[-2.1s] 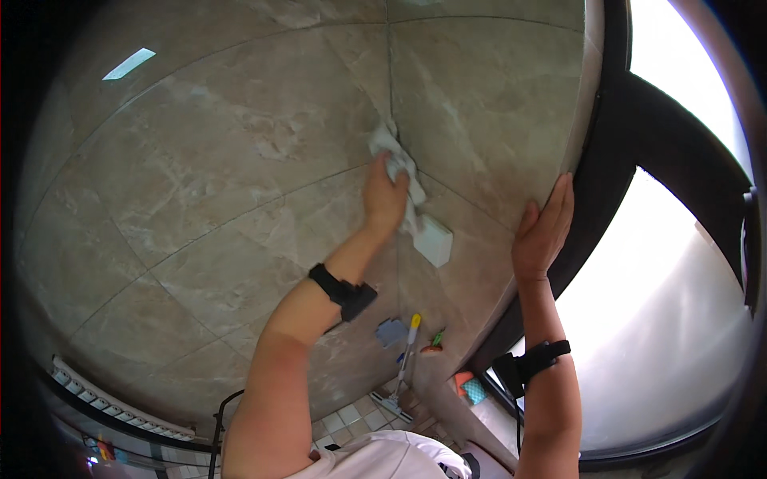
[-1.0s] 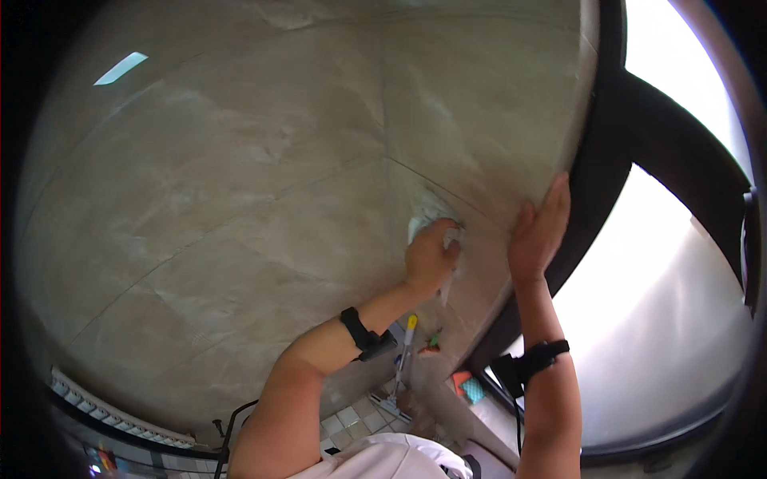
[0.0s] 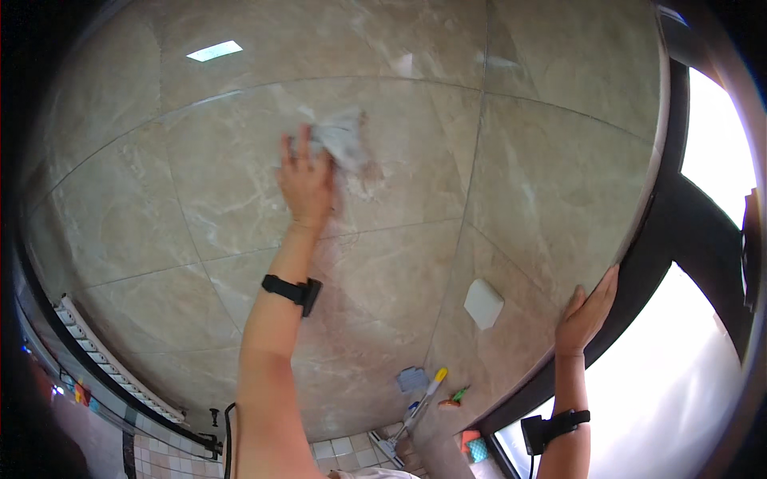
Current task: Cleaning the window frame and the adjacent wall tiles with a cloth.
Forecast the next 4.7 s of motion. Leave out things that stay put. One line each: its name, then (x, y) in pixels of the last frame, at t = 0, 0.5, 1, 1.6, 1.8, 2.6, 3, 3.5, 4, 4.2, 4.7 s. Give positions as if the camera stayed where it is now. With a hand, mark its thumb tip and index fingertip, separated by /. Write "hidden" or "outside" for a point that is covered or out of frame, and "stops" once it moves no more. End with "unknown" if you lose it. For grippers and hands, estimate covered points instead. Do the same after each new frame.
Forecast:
white cleaning cloth: (338, 139) (222, 59) (437, 142) (150, 74) (196, 35) (379, 24) (151, 58) outside (439, 57) (275, 5) (119, 163)
left hand: (324, 161)/(324, 144) (252, 77)/(237, 65) (443, 164)/(448, 151) (176, 64)/(159, 57) (218, 34)/(205, 21) (387, 33)/(384, 12) (166, 53)/(153, 48) outside (437, 75)/(444, 63) (277, 21)/(277, 7) (132, 164)/(123, 162)

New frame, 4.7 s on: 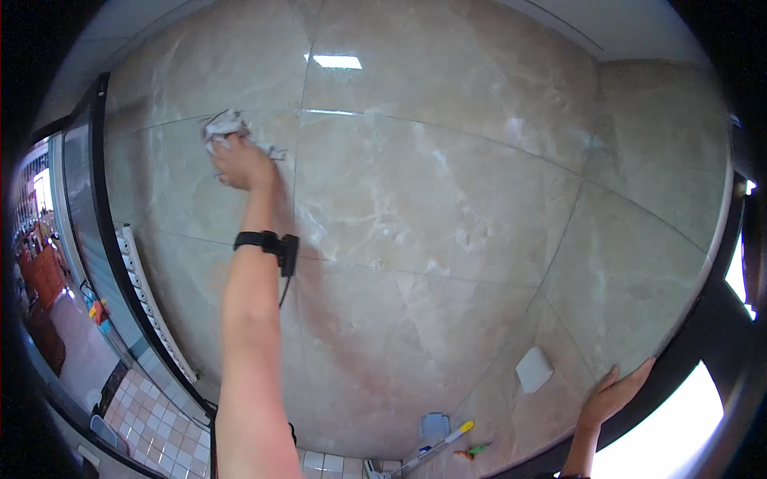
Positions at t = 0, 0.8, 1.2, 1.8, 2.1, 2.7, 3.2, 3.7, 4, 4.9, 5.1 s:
white cleaning cloth: (230, 132) (508, 283) (303, 266) (372, 228) (485, 308) (348, 324) (351, 285) (472, 356) (421, 373) (480, 266) (498, 306)
left hand: (244, 139)/(235, 133) (499, 307)/(508, 295) (317, 276)/(303, 263) (386, 248)/(376, 234) (480, 331)/(488, 316) (360, 334)/(353, 320) (378, 298)/(364, 285) (466, 374)/(471, 367) (410, 387)/(415, 381) (479, 299)/(483, 284) (487, 324)/(500, 314)

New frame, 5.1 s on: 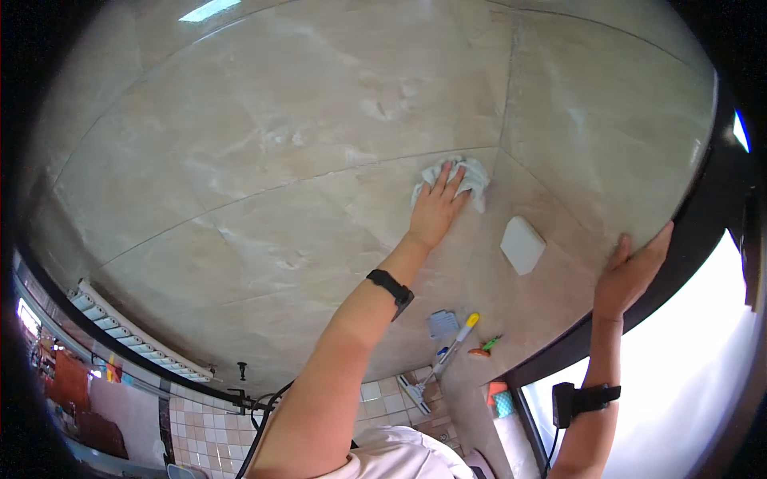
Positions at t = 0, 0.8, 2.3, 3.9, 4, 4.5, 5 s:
white cleaning cloth: (455, 180) (335, 190) (467, 246) (570, 375) (573, 374) (610, 403) (594, 275)
left hand: (450, 204)/(461, 188) (286, 157)/(295, 137) (448, 203)/(457, 207) (626, 338)/(609, 338) (625, 319)/(607, 322) (596, 389)/(614, 360) (603, 256)/(589, 239)
right hand: (628, 231)/(666, 222) (625, 230)/(665, 221) (617, 231)/(658, 218) (556, 402)/(573, 378) (564, 408)/(571, 392) (635, 397)/(640, 372) (647, 371)/(645, 364)

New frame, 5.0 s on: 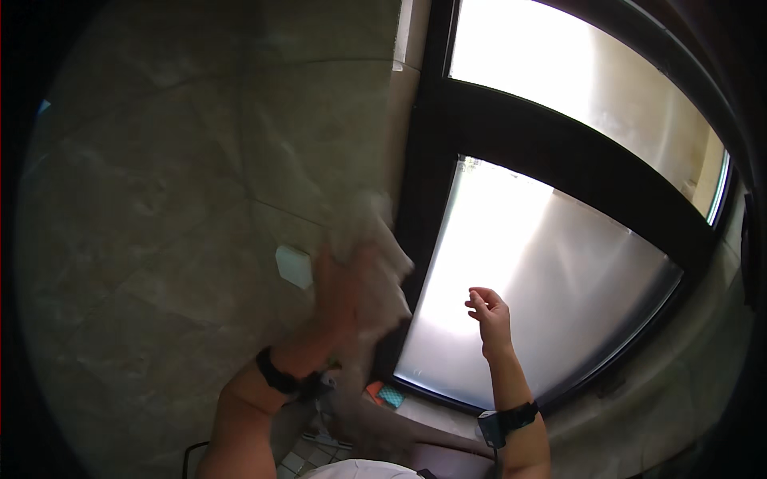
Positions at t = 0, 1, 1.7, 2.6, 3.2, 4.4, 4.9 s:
white cleaning cloth: (372, 263) (356, 94) (336, 190) outside (263, 139) outside (257, 53)
left hand: (369, 248)/(356, 241) (402, 131)/(376, 96) (378, 222)/(350, 197) outside (302, 155)/(277, 136) outside (291, 62)/(266, 48)
right hand: (469, 294)/(465, 292) (417, 238)/(432, 206) (411, 242)/(419, 212) (411, 246)/(416, 218) (413, 244)/(421, 215) (416, 250)/(421, 223) (417, 249)/(424, 219)

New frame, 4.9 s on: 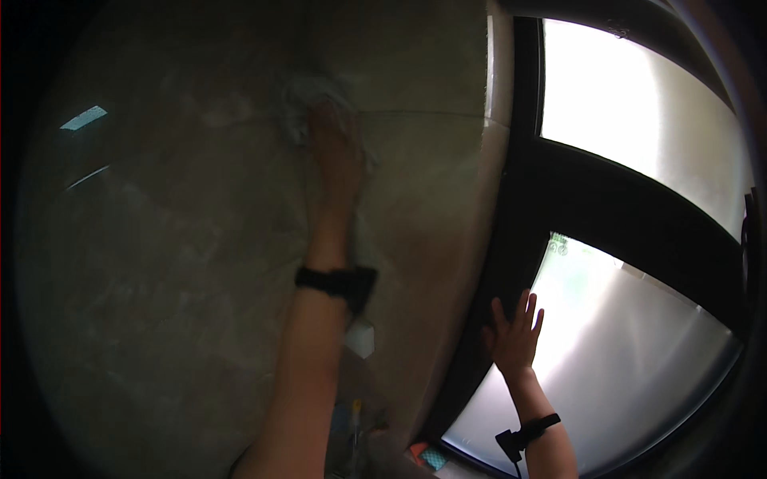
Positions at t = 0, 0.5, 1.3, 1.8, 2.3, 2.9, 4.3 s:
white cleaning cloth: (319, 110) (368, 282) (455, 104) (518, 250) (506, 214) (521, 84) (577, 100)
left hand: (356, 123)/(328, 104) (413, 306)/(379, 285) (486, 162)/(483, 120) (506, 288)/(510, 262) (481, 171)/(473, 143) (489, 176)/(477, 143) (488, 176)/(481, 145)
right hand: (485, 327)/(496, 298) (490, 322)/(500, 293) (479, 325)/(486, 293) (505, 298)/(531, 259) (492, 261)/(514, 221) (516, 88)/(526, 68) (579, 108)/(580, 88)

